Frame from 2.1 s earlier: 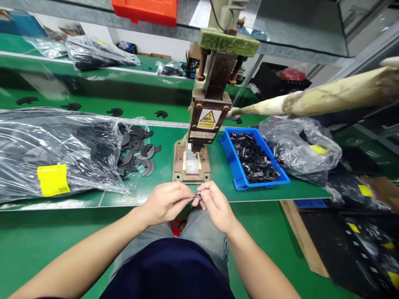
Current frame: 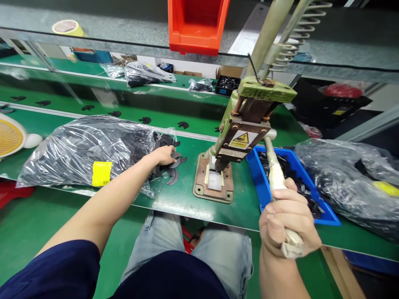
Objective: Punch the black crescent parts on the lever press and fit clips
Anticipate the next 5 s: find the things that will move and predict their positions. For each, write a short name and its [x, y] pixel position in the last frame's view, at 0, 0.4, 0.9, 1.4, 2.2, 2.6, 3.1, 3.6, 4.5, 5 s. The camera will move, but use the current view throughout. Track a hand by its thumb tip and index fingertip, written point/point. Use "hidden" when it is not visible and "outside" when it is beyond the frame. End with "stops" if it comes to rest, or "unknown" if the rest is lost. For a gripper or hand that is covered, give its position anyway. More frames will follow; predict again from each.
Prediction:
black crescent part: [176, 155] [180, 156] [206, 167] [210, 173] [211, 170] [211, 170] [211, 170] [211, 170] hidden hidden
black crescent part: hidden hidden hidden hidden [182, 160] [177, 161] [192, 168] [194, 165] [207, 169] [207, 170]
left hand: [176, 161]/[174, 153] [179, 155]/[176, 156] [210, 164]/[203, 167] [216, 169]/[208, 169] [182, 162]/[183, 160] [171, 168]/[168, 164] [192, 171]/[190, 170] [199, 169]/[193, 168] [211, 169]/[204, 169] [212, 169]/[205, 171]
right hand: [269, 212]/[270, 221] [270, 212]/[270, 222] [270, 215]/[270, 223] [272, 217]/[270, 224] [272, 214]/[270, 222] [271, 212]/[271, 221] [271, 214]/[271, 221] [271, 215]/[271, 223] [273, 216]/[270, 222] [285, 214]/[284, 218]

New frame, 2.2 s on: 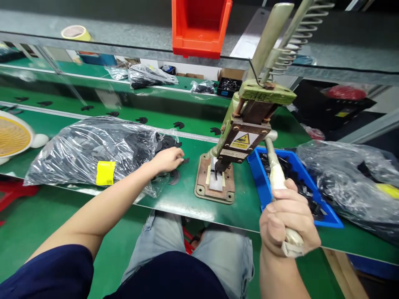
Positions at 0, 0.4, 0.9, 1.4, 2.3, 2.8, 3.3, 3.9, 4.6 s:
tape-wrapped press lever: [277, 177] [277, 177] [278, 179] [277, 177] [277, 179] [283, 177] [385, 144] stops
small black clip: [217, 172] [217, 172] [217, 172] [217, 172] [217, 172] [217, 172] [213, 183] [221, 203] [222, 203]
black crescent part: [213, 170] [213, 170] [213, 170] [213, 170] hidden hidden [217, 185] [227, 203] hidden
black crescent part: [183, 161] [178, 162] [194, 169] [195, 165] [208, 170] [208, 171] [203, 180] [210, 202] [216, 201]
left hand: [184, 163]/[184, 160] [173, 169]/[170, 165] [193, 171]/[191, 171] [201, 170]/[195, 169] [213, 170]/[205, 170] [213, 170]/[207, 172] [210, 179]/[199, 182] [220, 197]/[208, 199] [222, 194]/[208, 197]
right hand: [272, 214]/[271, 221] [271, 212]/[272, 221] [272, 213]/[271, 221] [272, 215]/[272, 223] [274, 216]/[270, 222] [285, 213]/[284, 218] [236, 187]/[240, 178] [218, 201]/[215, 198] [223, 207]/[221, 202]

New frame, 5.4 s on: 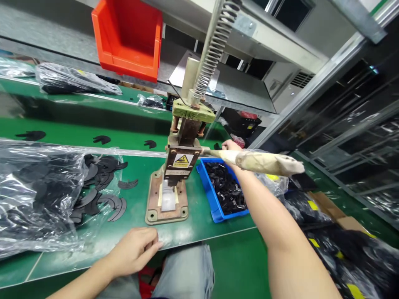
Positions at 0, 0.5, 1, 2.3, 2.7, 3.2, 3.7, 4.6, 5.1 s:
tape-wrapped press lever: [256, 161] [256, 161] [256, 161] [256, 161] [256, 161] [231, 181] [210, 189] stops
small black clip: hidden hidden [225, 188] [171, 236] [166, 215] [166, 188] stops
black crescent part: [128, 184] [128, 184] [128, 184] [128, 184] [128, 184] [128, 184] [132, 184] [142, 183] [161, 189]
left hand: [159, 244]/[151, 252] [159, 242]/[149, 250] [160, 246]/[151, 251] [168, 240]/[171, 232] [158, 214]/[161, 213] [159, 191]/[165, 190] [139, 177]/[144, 174] [144, 190]/[135, 189] [167, 186]/[158, 186]
right hand: [217, 147]/[221, 144] [220, 170]/[223, 163] [221, 193]/[223, 188] [178, 236]/[182, 219] [191, 222]/[189, 215] [251, 187]/[248, 193] [202, 225]/[210, 226] [206, 221]/[209, 224] [205, 220]/[209, 225]

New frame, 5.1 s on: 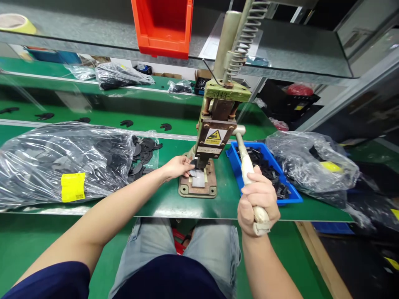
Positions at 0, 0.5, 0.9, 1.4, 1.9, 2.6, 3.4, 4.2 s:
tape-wrapped press lever: [247, 168] [248, 168] [248, 167] [245, 166] [246, 167] [246, 166] [245, 164] [258, 157]
black crescent part: hidden hidden [157, 179] [159, 176] [172, 171] [189, 167] stops
left hand: [199, 166]/[190, 166] [203, 167]/[198, 164] [177, 161]/[177, 161] [162, 183]/[154, 177] [171, 176]/[168, 176] [195, 164]/[188, 167] [196, 165]/[187, 166] [195, 166]/[190, 167]
right hand: [241, 197]/[244, 203] [242, 198]/[246, 203] [242, 198]/[245, 201] [242, 197]/[244, 201] [242, 198]/[245, 202] [243, 198]/[246, 202] [243, 199]/[245, 203] [267, 177]/[273, 173]

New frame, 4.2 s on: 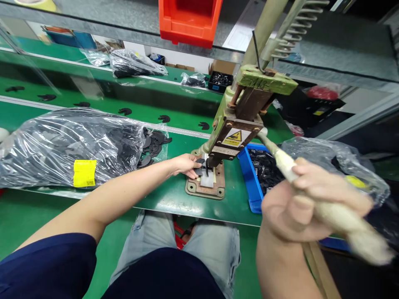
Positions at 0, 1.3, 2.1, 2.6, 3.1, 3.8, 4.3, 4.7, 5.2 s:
tape-wrapped press lever: [290, 169] [387, 144] stops
small black clip: [207, 168] [206, 189] [214, 205] [274, 132] hidden hidden hidden hidden hidden
black crescent part: [199, 165] [201, 186] [208, 207] hidden hidden hidden hidden hidden hidden
small black clip: hidden hidden hidden hidden hidden [289, 182] [253, 213] [228, 217] [219, 218]
left hand: [204, 166]/[200, 166] [204, 195]/[194, 199] [212, 201]/[207, 202] [193, 196]/[187, 201] [192, 195]/[185, 201] [191, 196]/[185, 201] [213, 211]/[216, 200] [215, 216]/[219, 207] [214, 222]/[219, 216]
right hand: [305, 195]/[311, 190] [205, 200]/[204, 198] [222, 205]/[219, 205] [272, 133]/[276, 131] [275, 165]/[279, 161] [280, 176]/[282, 175] [257, 211]/[250, 208] [233, 212]/[229, 212] [229, 215]/[224, 215]

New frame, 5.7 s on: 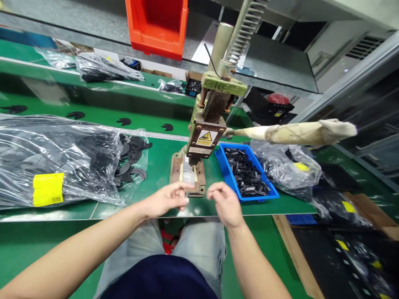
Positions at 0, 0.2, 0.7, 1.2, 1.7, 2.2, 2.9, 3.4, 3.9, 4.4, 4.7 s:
tape-wrapped press lever: [290, 133] [290, 133] [261, 160] [234, 164] stops
small black clip: [186, 194] [180, 171] [189, 168] stops
black crescent part: hidden hidden hidden hidden [148, 150] [180, 164] [185, 169] [185, 166] [185, 166] [185, 166] hidden
black crescent part: hidden hidden hidden hidden hidden hidden hidden hidden [143, 149] [164, 155] [181, 165]
left hand: [189, 201]/[192, 191] [182, 171]/[181, 170] [186, 169]/[188, 171] [160, 151]/[161, 147] [150, 152]/[151, 151] [185, 163]/[178, 166] [191, 167]/[187, 167] [174, 164]/[173, 166] [140, 150]/[149, 146] [168, 156]/[161, 158] [185, 165]/[179, 167]
right hand: [213, 191]/[212, 191] [276, 158]/[272, 153] [265, 170]/[262, 178] [228, 194]/[232, 203] [229, 195]/[231, 203] [226, 196]/[233, 197] [228, 194]/[232, 198] [227, 190]/[231, 196] stops

